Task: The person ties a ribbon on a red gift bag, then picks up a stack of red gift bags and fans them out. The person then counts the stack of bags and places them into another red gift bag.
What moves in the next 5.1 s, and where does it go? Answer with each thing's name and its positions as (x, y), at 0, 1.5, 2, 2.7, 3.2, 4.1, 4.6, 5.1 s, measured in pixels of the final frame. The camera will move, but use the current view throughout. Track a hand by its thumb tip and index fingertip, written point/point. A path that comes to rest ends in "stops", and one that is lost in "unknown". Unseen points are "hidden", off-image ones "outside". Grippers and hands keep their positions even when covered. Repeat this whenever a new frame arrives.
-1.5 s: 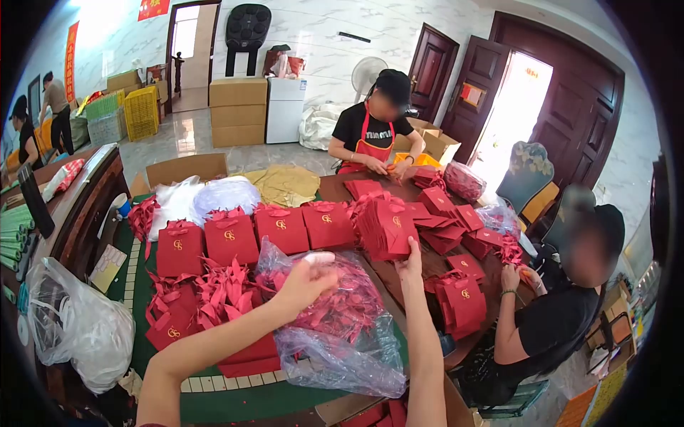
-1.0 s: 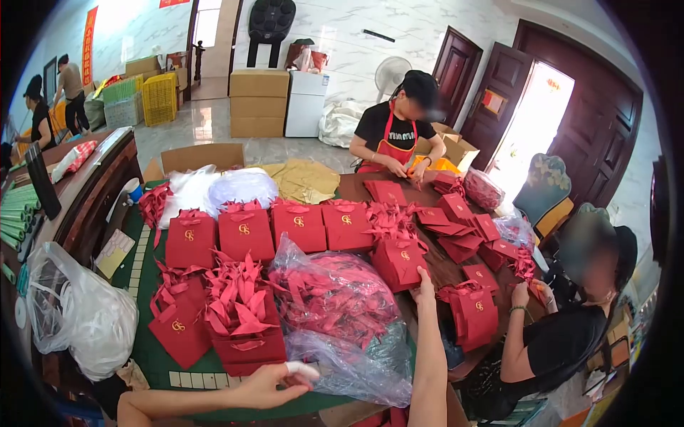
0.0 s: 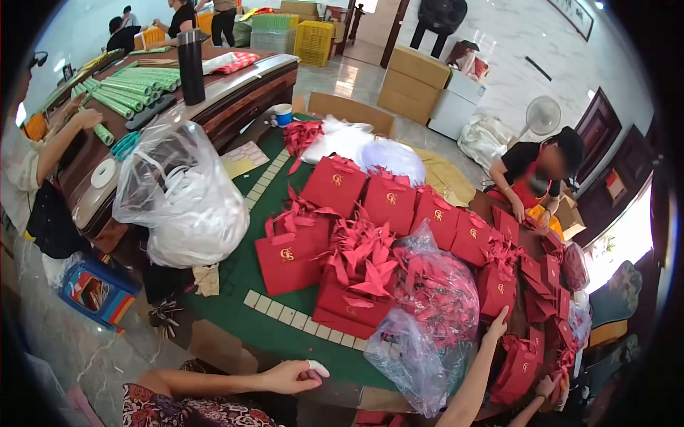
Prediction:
thick stack of red gift bags with ribbons: (355, 288) (354, 290) (358, 285) (362, 286) (339, 305) (279, 341) (262, 343) (256, 351)
left hand: (317, 385)/(325, 374) (324, 319)/(312, 275) (345, 294)/(330, 273) (351, 294)/(337, 272) (316, 317)/(320, 293) (270, 364)/(283, 350) (244, 391)/(256, 385) (246, 327)/(252, 304)
right hand: (501, 307)/(500, 316) (349, 326)/(387, 321) (356, 315)/(390, 307) (356, 315)/(390, 307) (340, 338)/(384, 325) (269, 374)/(295, 355) (262, 368)/(288, 351) (265, 373)/(278, 353)

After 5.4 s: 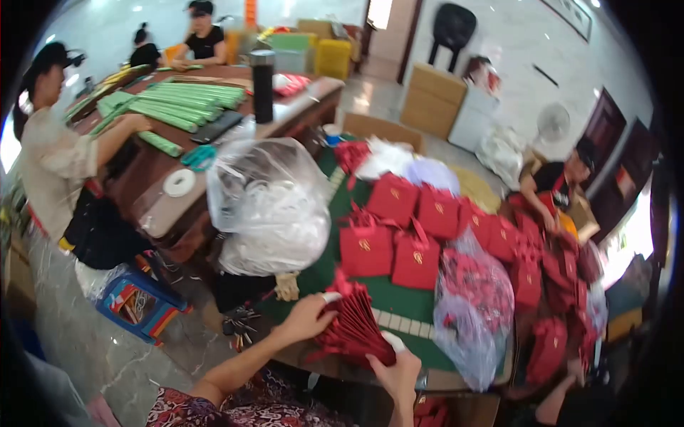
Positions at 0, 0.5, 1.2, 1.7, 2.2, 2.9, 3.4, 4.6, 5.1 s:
thick stack of red gift bags with ribbons: (351, 326) (361, 323) (363, 328) (363, 334) (362, 332) (364, 333) (366, 328) stops
left hand: (335, 313)/(339, 296) (351, 290)/(359, 274) (343, 351)/(355, 289) (346, 343)/(354, 297) (341, 356)/(352, 290) (340, 364)/(348, 291) (340, 364)/(349, 289) (342, 331)/(339, 310) (340, 330)/(338, 312)
right hand: (369, 356)/(386, 334) (371, 358)/(392, 334) (373, 350)/(403, 328) (367, 357)/(399, 336) (359, 358)/(398, 333) (356, 359)/(395, 336) (354, 360)/(401, 327) (356, 363)/(386, 331) (356, 364)/(385, 332)

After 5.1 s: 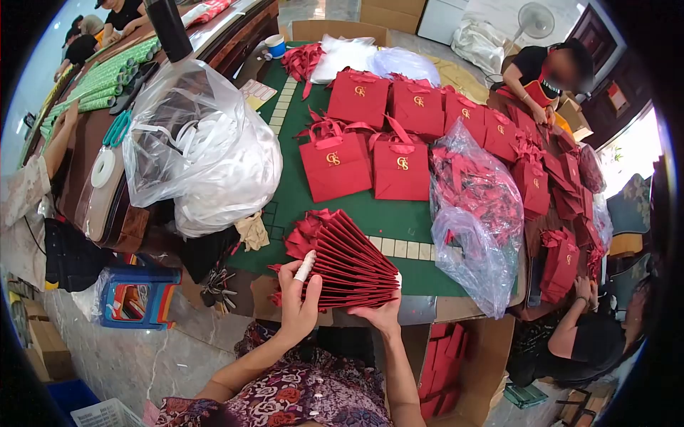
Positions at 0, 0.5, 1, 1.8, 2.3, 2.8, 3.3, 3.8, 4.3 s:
left hand: (318, 280)/(312, 255) (292, 268)/(293, 244) (312, 261)/(310, 232) (321, 231)/(335, 215) (316, 224)/(336, 213) (324, 219)/(345, 226) (330, 309)/(324, 229) (325, 284)/(317, 222) (325, 288)/(319, 230)
right hand: (349, 313)/(376, 264) (349, 312)/(379, 264) (345, 313)/(377, 266) (344, 307)/(375, 266) (343, 308)/(375, 269) (343, 305)/(376, 268) (345, 292)/(375, 267) (338, 285)/(367, 255) (338, 293)/(381, 249)

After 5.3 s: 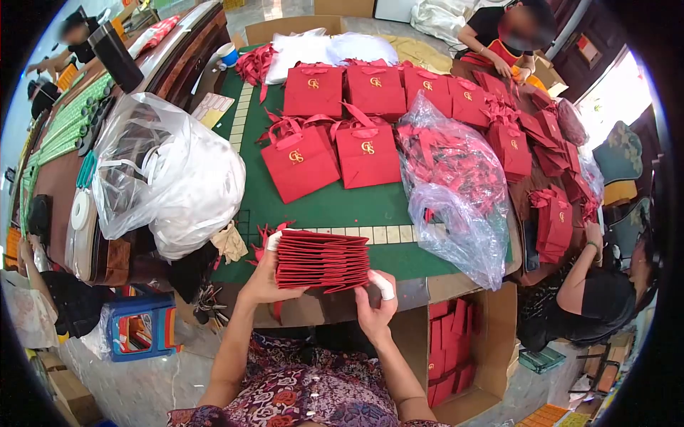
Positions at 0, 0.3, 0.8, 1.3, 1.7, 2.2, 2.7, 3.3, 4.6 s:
thick stack of red gift bags with ribbons: (322, 260) (321, 261) (321, 260) (322, 259) (322, 258) (323, 255) (310, 252) (364, 287) (376, 333)
left hand: (304, 290)/(291, 233) (304, 290)/(285, 230) (303, 290)/(285, 230) (304, 290)/(290, 233) (306, 286)/(295, 232) (306, 278)/(301, 223) (308, 271)/(303, 219) (284, 300)/(272, 275) (348, 302)/(347, 295)
right hand: (358, 286)/(370, 271) (357, 285)/(370, 268) (354, 284)/(370, 260) (355, 286)/(373, 249) (339, 291)/(358, 242) (336, 293)/(361, 227) (323, 272)/(326, 222) (379, 287)/(380, 259) (403, 329)/(400, 304)

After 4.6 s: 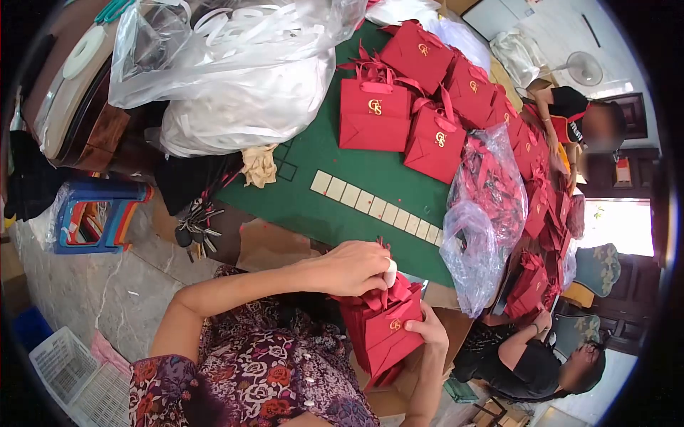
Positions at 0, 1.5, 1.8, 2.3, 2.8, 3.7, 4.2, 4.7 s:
thick stack of red gift bags with ribbons: (385, 322) (392, 329) (389, 330) (379, 330) (379, 327) (383, 299) (367, 281) (358, 281)
left hand: (385, 288)/(386, 280) (354, 268)/(352, 261) (363, 307)/(369, 278) (347, 271)/(360, 257) (376, 311)/(383, 286) (346, 344)/(351, 283) (360, 284)/(352, 244) (355, 281)/(347, 236)
right hand: (404, 326)/(401, 297) (423, 304)/(398, 292) (409, 314)/(396, 300) (399, 341)/(396, 309) (388, 341)/(399, 303) (397, 322)/(413, 292) (383, 298)/(398, 269) (381, 279)/(399, 255)

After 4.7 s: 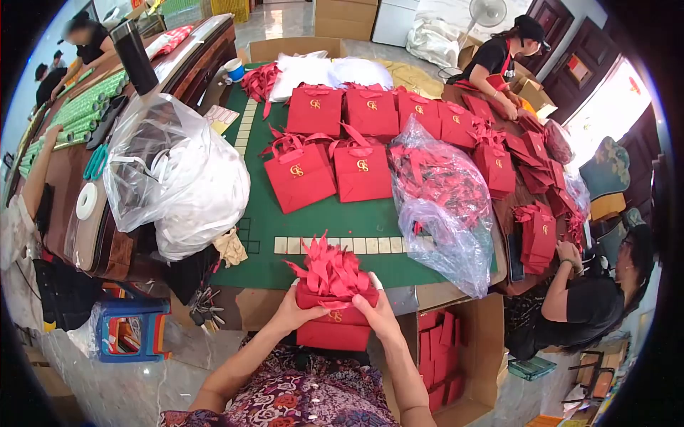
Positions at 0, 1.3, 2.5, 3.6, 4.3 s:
thick stack of red gift bags with ribbons: (335, 307) (334, 313) (341, 286) (334, 283) (326, 276)
left hand: (327, 307)/(314, 277) (321, 290)/(316, 277) (330, 300)/(321, 276) (334, 297)/(316, 273) (326, 302)/(309, 264)
right hand: (349, 298)/(367, 274) (351, 289)/(360, 284) (355, 287)/(361, 275) (353, 301)/(366, 279) (338, 303)/(351, 278)

